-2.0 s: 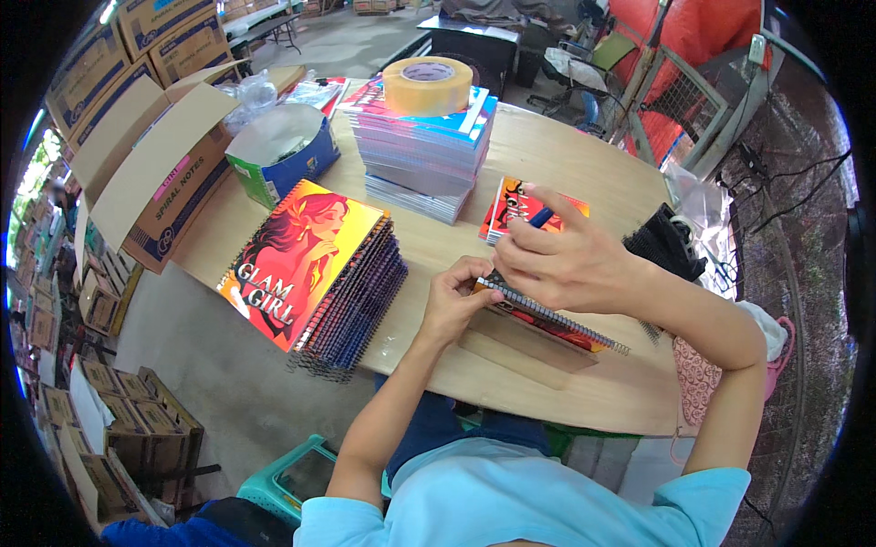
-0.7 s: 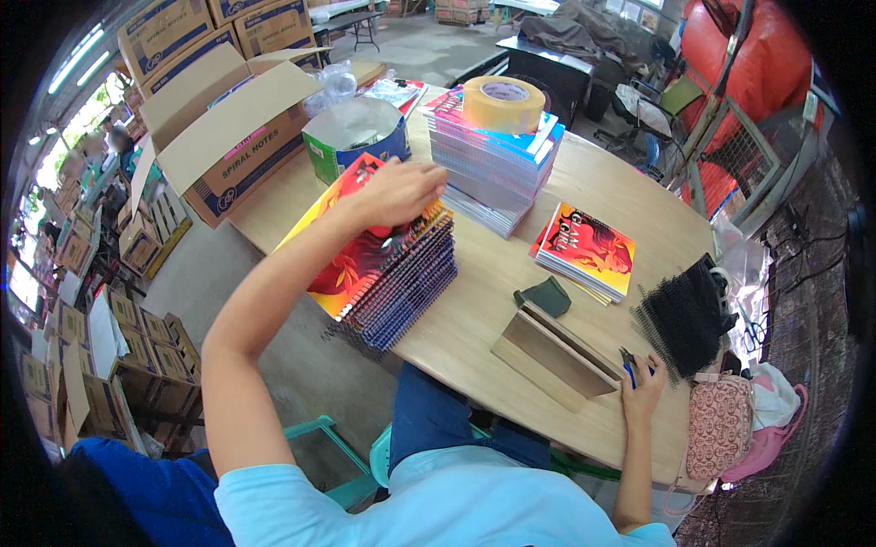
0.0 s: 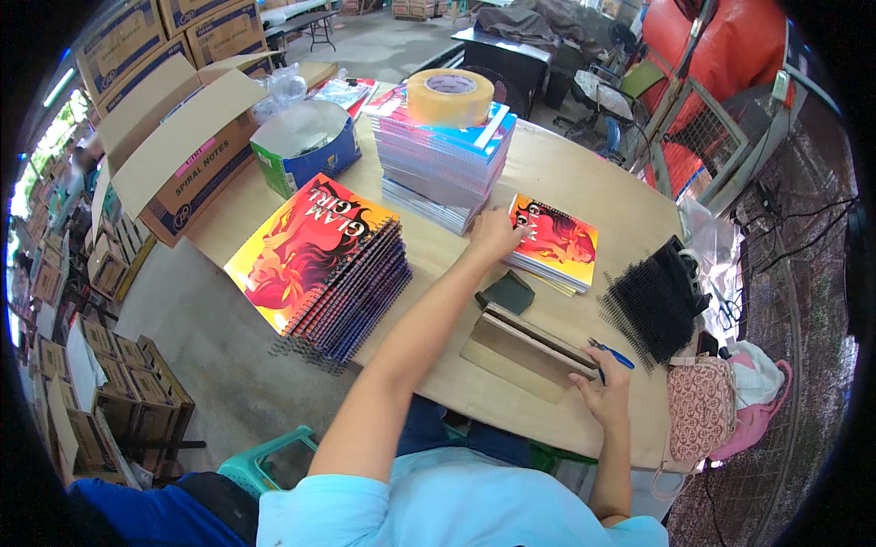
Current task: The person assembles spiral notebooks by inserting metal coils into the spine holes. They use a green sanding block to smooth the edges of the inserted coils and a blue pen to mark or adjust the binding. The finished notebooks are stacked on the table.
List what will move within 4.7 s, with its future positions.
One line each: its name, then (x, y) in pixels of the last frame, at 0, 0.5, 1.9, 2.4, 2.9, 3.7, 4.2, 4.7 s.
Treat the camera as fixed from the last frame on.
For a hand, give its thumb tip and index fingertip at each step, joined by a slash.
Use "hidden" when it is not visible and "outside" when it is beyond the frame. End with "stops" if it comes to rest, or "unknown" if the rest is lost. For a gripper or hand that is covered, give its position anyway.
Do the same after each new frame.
dark green pad: (508, 293) (508, 293) (508, 293) (508, 293) (545, 311) (615, 347) (598, 353) (609, 339)
Glam Girl notebook: (553, 239) (591, 245) (533, 329) (524, 323) (531, 315) (534, 337) (538, 343) (552, 350)
black spiral coil: hidden hidden (632, 365) (623, 383) (614, 400) (599, 379) (606, 397) (600, 369)
left hand: (520, 232)/(501, 221) (507, 248)/(504, 228) (588, 357)/(591, 351) (582, 369)/(588, 354) (601, 385)/(605, 364) (556, 359)/(556, 346) (554, 354)/(550, 333) (540, 343)/(516, 313)
right hand: (570, 376)/(585, 349) (615, 305)/(655, 269) (609, 365)/(611, 354) (606, 368)/(611, 354) (562, 313)/(542, 286) (615, 383)/(600, 355) (614, 374)/(588, 346) (599, 354)/(581, 327)

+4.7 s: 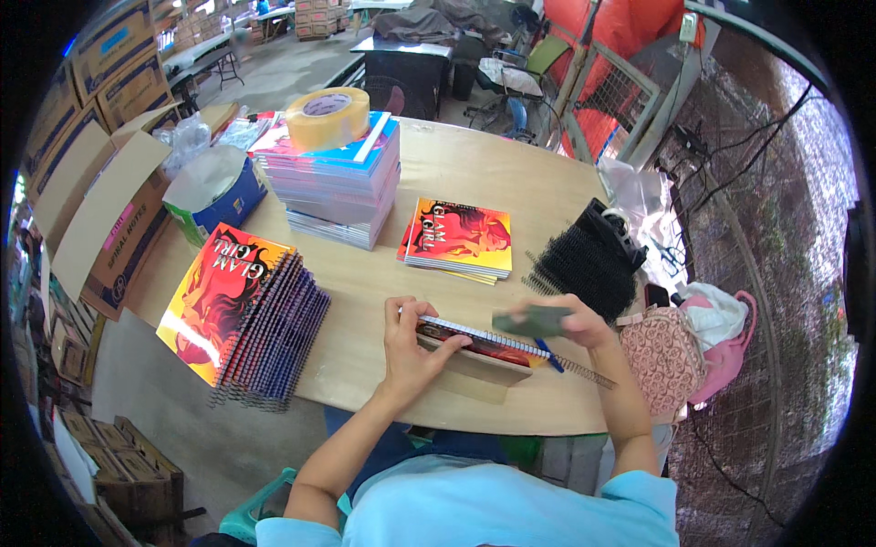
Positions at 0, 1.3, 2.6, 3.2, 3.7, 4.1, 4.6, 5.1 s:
blue-handled pliers: (546, 351) (546, 351) (435, 267) (508, 303) (547, 323) stops
dark green pad: (531, 321) (448, 297) stops
Glam Girl notebook: (476, 343) (482, 336) (486, 338) (483, 323) (234, 288) (220, 295) stops
brown cardboard stand: (472, 369) (472, 369) (472, 369) (472, 369) (460, 366) (461, 352) (461, 348) (469, 341)
black spiral coil: (534, 351) (493, 335) (489, 337) (485, 305) (267, 308) (251, 315) stops
left hand: (464, 339)/(430, 315) (420, 326)/(403, 288) (431, 321)/(415, 279) (409, 306)/(432, 281) (172, 283)/(171, 278) (394, 298)/(382, 262) (419, 237)/(394, 223) (471, 276)/(500, 242)
right hand: (527, 337)/(504, 313) (463, 319)/(447, 294) (451, 298)/(435, 284) (539, 329)/(548, 315) (503, 362)/(509, 328) (509, 355)/(511, 322) (497, 370)/(513, 316) (530, 341)/(548, 306)

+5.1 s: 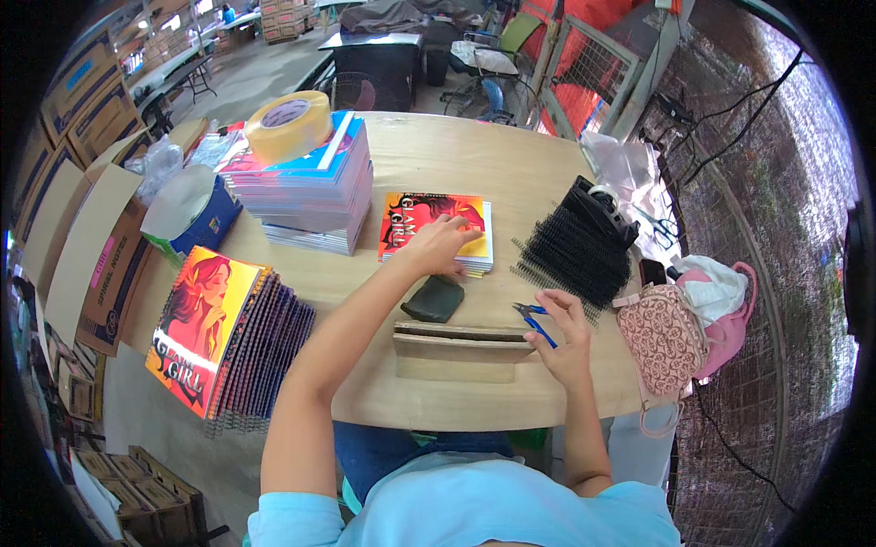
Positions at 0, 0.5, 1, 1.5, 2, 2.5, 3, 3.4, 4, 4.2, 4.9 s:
Glam Girl notebook: (435, 226) (437, 226) (436, 223) (435, 244) (387, 310) (459, 330) (442, 335) (435, 334) (434, 332) stops
black spiral coil: hidden hidden hidden hidden hidden hidden hidden (561, 288) (563, 326) (551, 331) (531, 393)
left hand: (459, 271)/(486, 233) (468, 268)/(493, 256) (465, 231)/(471, 216) (391, 261)/(363, 222) (361, 323)/(340, 298) (409, 314)/(391, 281) (504, 344)/(505, 321) (498, 336)/(499, 330) (501, 331)/(497, 328) (503, 332)/(500, 328) (523, 351)/(526, 335)
right hand: (524, 336)/(540, 298) (530, 348)/(547, 311) (560, 274)/(542, 269) (500, 245)/(497, 208) (462, 317)/(461, 292) (540, 342)/(544, 298) (528, 283)/(534, 268) (546, 281)/(544, 273) (525, 329)/(517, 319) (524, 336)/(517, 326) (519, 263)/(503, 264)

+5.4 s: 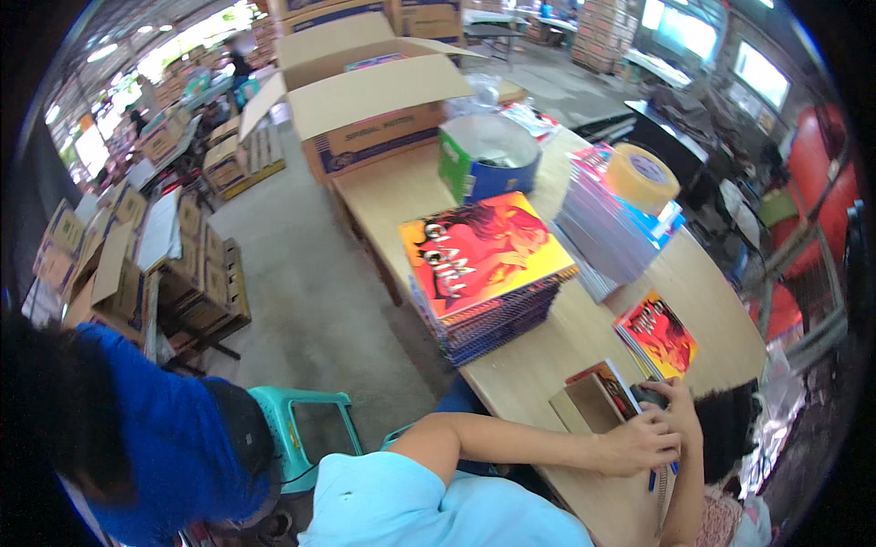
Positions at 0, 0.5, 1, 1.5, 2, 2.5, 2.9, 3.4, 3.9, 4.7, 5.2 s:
blue-handled pliers: (661, 469) (661, 469) (661, 469) (661, 469) (661, 469) (661, 469) (661, 469) (663, 448) (689, 343) (737, 381) (655, 457)
dark green pad: (649, 397) (678, 435) (700, 430) (670, 414) (663, 408) (652, 380) (630, 366) (618, 375) stops
Glam Girl notebook: (623, 399) (619, 401) (621, 412) (630, 415) (631, 418) (627, 413) (628, 412) (627, 417) (632, 417) (625, 277) (474, 260)
black spiral coil: (662, 492) (680, 459) (677, 446) (678, 445) (663, 435) (658, 413) (643, 411) (642, 416) (650, 416) (655, 344) (485, 296)
left hand: (657, 464)/(662, 453) (641, 433)/(645, 423) (633, 419)/(643, 386) (630, 418)/(631, 390) (631, 413)/(638, 373) (604, 377)/(607, 356) (608, 384)/(611, 331) (607, 384)/(612, 365) (613, 382)/(610, 370) (757, 236)/(753, 220) (578, 278)/(601, 258)
right hand: (643, 410)/(644, 387) (683, 450)/(661, 431) (695, 434)/(679, 415) (663, 439)/(655, 416) (655, 407)/(649, 387) (655, 396)/(644, 378) (631, 379)/(628, 362) (657, 452)/(672, 445) (653, 373)/(651, 358) (731, 390)/(733, 375) (643, 464)/(657, 449)

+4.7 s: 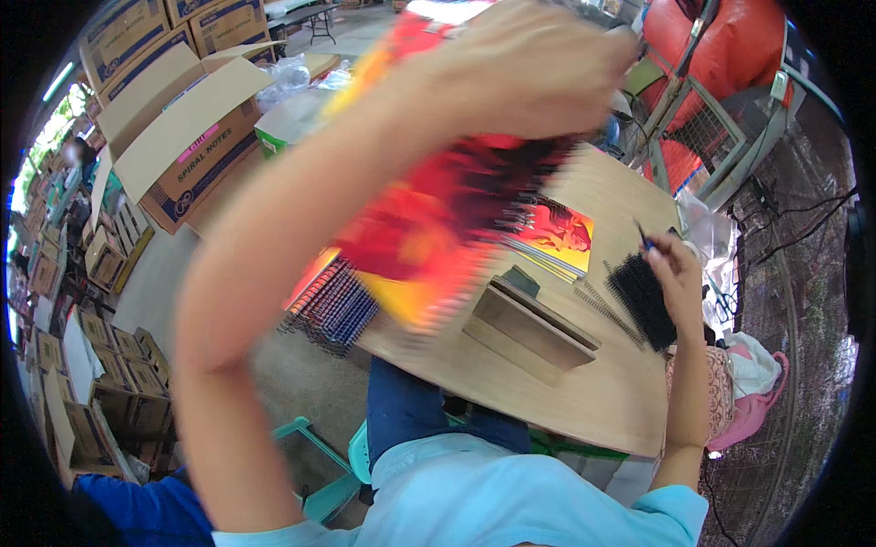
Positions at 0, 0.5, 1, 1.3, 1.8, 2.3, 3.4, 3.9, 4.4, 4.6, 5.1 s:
blue-handled pliers: (647, 243) (601, 347) (610, 347) stops
dark green pad: (520, 282) (520, 282) (520, 282) (520, 282) (520, 282) (520, 282) (520, 282) (520, 282) (520, 282) (521, 285) (610, 317)
Glam Girl notebook: (438, 185) (310, 237) (318, 228) stops
Glam Girl notebook: (552, 232) (552, 232) (546, 232) (546, 217) (480, 262) (542, 323) (538, 313) (537, 311) (525, 314) stops
brown cardboard stand: (530, 332) (530, 332) (547, 333) (551, 327) stops
black spiral coil: (495, 239) (331, 267) (342, 258) stops
black spiral coil: (610, 309) (610, 309) (610, 309) (610, 309) (610, 309) (610, 309) (636, 344) (636, 346) (626, 345) (626, 345) (615, 337)
left hand: (593, 83)/(583, 70) (414, 208)/(430, 178) (513, 232)/(493, 220) (502, 214)/(490, 202) (440, 262)/(436, 225) (495, 324)/(483, 277) (597, 337)/(598, 330) (596, 335)/(596, 329) (592, 355)/(594, 342) (594, 353)/(594, 342) (578, 336)/(575, 321)
right hand: (648, 254)/(644, 239) (595, 357)/(602, 338) (572, 366)/(588, 337) (589, 356)/(613, 321) (548, 292)/(551, 271) (581, 363)/(596, 330) (612, 346)/(613, 334) (606, 349)/(608, 333) (600, 310)/(599, 288) (536, 298)/(526, 271) (630, 323)/(602, 319)

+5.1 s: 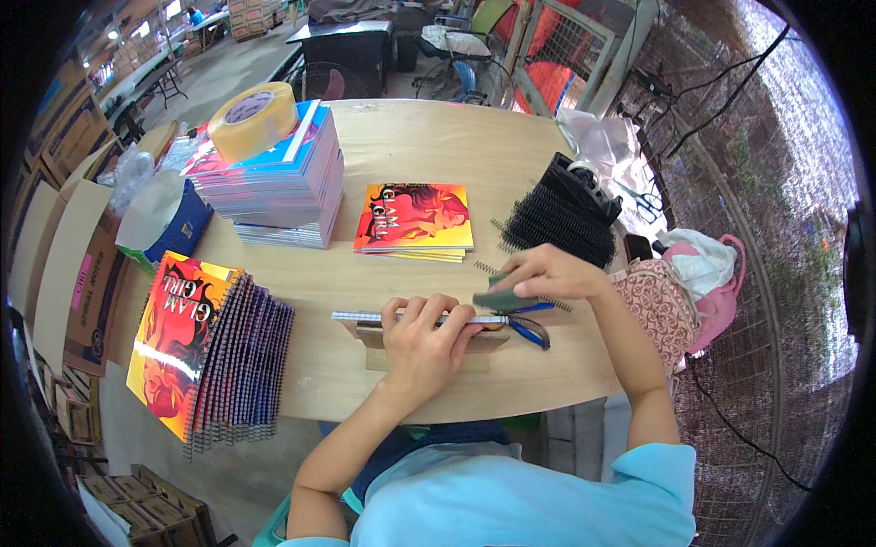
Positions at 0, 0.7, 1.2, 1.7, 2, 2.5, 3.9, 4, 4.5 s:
dark green pad: (504, 298) (508, 302) (483, 293) (509, 285) (473, 299) (476, 285) (405, 291) (401, 293) (416, 294)
Glam Girl notebook: (418, 323) (421, 323) (420, 319) (421, 321) (425, 319) (440, 322) stops
black spiral coil: (515, 323) (526, 326) (521, 318) (524, 323) (512, 326) (498, 317) (453, 312) (447, 320) (444, 320)
left hand: (477, 329)/(467, 316) (470, 330)/(456, 304) (458, 325)/(446, 314) (460, 322)/(444, 312) (448, 320)/(423, 311) (436, 317)/(401, 306) (384, 315)/(343, 283) (385, 317)/(338, 281) (386, 315)/(377, 301)
right hand: (532, 293)/(503, 294) (528, 286)/(489, 288) (507, 281)/(487, 285) (501, 283)/(483, 285) (498, 292)/(475, 287) (487, 287)/(469, 284) (419, 292)/(411, 279) (413, 289)/(400, 281) (524, 325)/(524, 300)

